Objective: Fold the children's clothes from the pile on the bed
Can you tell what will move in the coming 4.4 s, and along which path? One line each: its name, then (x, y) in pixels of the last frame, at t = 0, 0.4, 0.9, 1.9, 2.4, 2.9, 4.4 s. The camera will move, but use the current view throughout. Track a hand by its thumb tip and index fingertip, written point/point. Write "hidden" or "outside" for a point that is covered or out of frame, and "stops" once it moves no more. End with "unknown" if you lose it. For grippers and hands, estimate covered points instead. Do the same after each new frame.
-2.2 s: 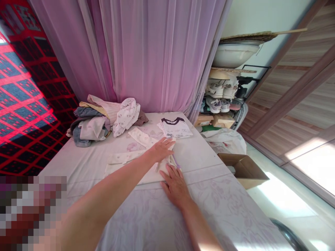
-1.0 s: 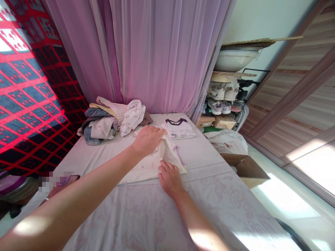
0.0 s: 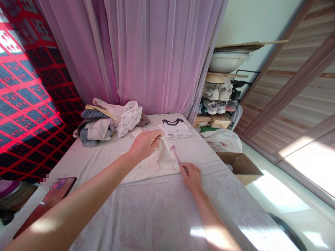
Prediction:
cream patterned long-sleeve shirt: (152, 164) (149, 163) (147, 163) (150, 162) (144, 162) (142, 163) (140, 163)
left hand: (158, 139)/(162, 138) (150, 136)/(155, 137) (145, 142)/(147, 140) (152, 132)/(162, 126) (166, 178)/(166, 165) (167, 178)/(166, 165) (159, 157)/(160, 158)
right hand: (180, 166)/(179, 166) (182, 168)/(180, 166) (182, 168)/(179, 167) (182, 168)/(179, 166) (179, 155)/(176, 154) (163, 142)/(164, 141) (176, 156)/(173, 154)

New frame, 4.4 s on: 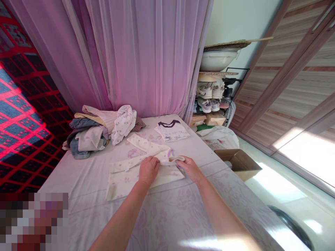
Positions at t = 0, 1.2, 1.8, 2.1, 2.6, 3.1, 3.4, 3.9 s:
left hand: (158, 164)/(159, 164) (158, 163)/(162, 158) (153, 158)/(157, 155) (153, 161)/(157, 158) (155, 162)/(160, 157) (162, 171)/(161, 161) (153, 172)/(154, 164) (118, 173)/(122, 171)
right hand: (175, 162)/(172, 160) (175, 163)/(173, 161) (170, 159)/(164, 158) (172, 169)/(164, 169) (173, 170)/(165, 169) (164, 165)/(162, 157) (165, 165)/(162, 159) (155, 146)/(154, 145)

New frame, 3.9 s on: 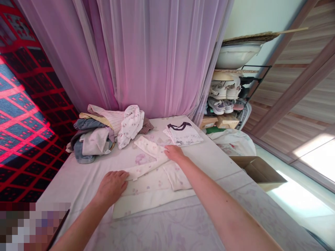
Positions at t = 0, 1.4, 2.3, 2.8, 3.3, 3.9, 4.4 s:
left hand: (125, 181)/(129, 178) (117, 173)/(122, 172) (123, 176)/(127, 173) (145, 182)/(148, 173) (168, 174)/(164, 160) (169, 180)/(171, 168) (169, 183)/(171, 176)
right hand: (165, 151)/(164, 149) (183, 157)/(178, 158) (164, 150)/(162, 149) (172, 172)/(169, 169) (178, 173)/(178, 164) (186, 179)/(182, 172) (186, 178)/(183, 178)

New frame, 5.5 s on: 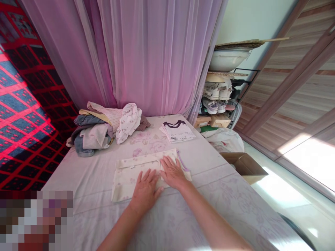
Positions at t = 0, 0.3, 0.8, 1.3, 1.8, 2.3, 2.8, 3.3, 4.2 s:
cream patterned long-sleeve shirt: (150, 169) (148, 175) (154, 170) (152, 171) (159, 167) (160, 159) (168, 164) (170, 165) (167, 168)
left hand: (161, 187)/(159, 174) (117, 178)/(113, 174) (122, 179)/(118, 183) (123, 188)/(122, 183) (128, 182)/(127, 177) (172, 171)/(171, 167) (187, 172)/(187, 169) (172, 167)/(166, 156) (160, 186)/(160, 185)
right hand: (161, 169)/(160, 159) (163, 169)/(161, 160) (140, 176)/(135, 168) (112, 169)/(117, 164) (125, 163)/(124, 163) (162, 151)/(159, 151) (177, 150)/(175, 150) (175, 153)/(172, 147) (171, 158)/(170, 152)

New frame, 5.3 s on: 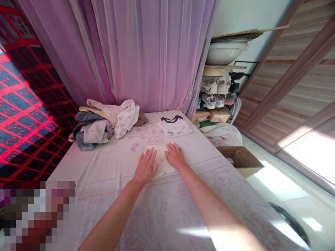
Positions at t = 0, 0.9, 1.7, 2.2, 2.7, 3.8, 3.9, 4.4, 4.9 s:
cream patterned long-sleeve shirt: (162, 161) (162, 160) (165, 150) (159, 157) (158, 157) (160, 157) (160, 158) (174, 123) (178, 124)
left hand: (155, 163)/(156, 154) (150, 151)/(148, 150) (161, 145)/(165, 142) (149, 160)/(148, 154) (149, 157)/(147, 158) (150, 156)/(149, 157) (152, 158)/(151, 160) (164, 124)/(162, 126) (172, 132)/(170, 126)
right hand: (166, 151)/(166, 145) (167, 151)/(166, 145) (162, 141)/(162, 138) (180, 161)/(180, 155) (168, 153)/(172, 156) (171, 150)/(173, 155) (170, 151)/(172, 156) (184, 123)/(184, 125) (187, 127)/(188, 122)

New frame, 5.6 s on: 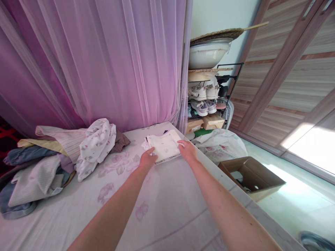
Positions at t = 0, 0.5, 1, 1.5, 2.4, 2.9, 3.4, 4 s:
white floral-print garment: (97, 145) (97, 145) (97, 145) (97, 145) (97, 145) (94, 143) (102, 157) (112, 176)
left hand: (157, 158)/(155, 149) (154, 162)/(152, 155) (104, 211)/(110, 202) (103, 209)/(111, 202) (94, 177)/(96, 166) (92, 162)/(95, 164) unknown
right hand: (181, 146)/(177, 143) (163, 152)/(162, 146) (154, 158)/(154, 151) (130, 209)/(126, 201) (134, 199)/(132, 200) (136, 198)/(134, 199) (132, 202)/(136, 191) (122, 221)/(117, 226)

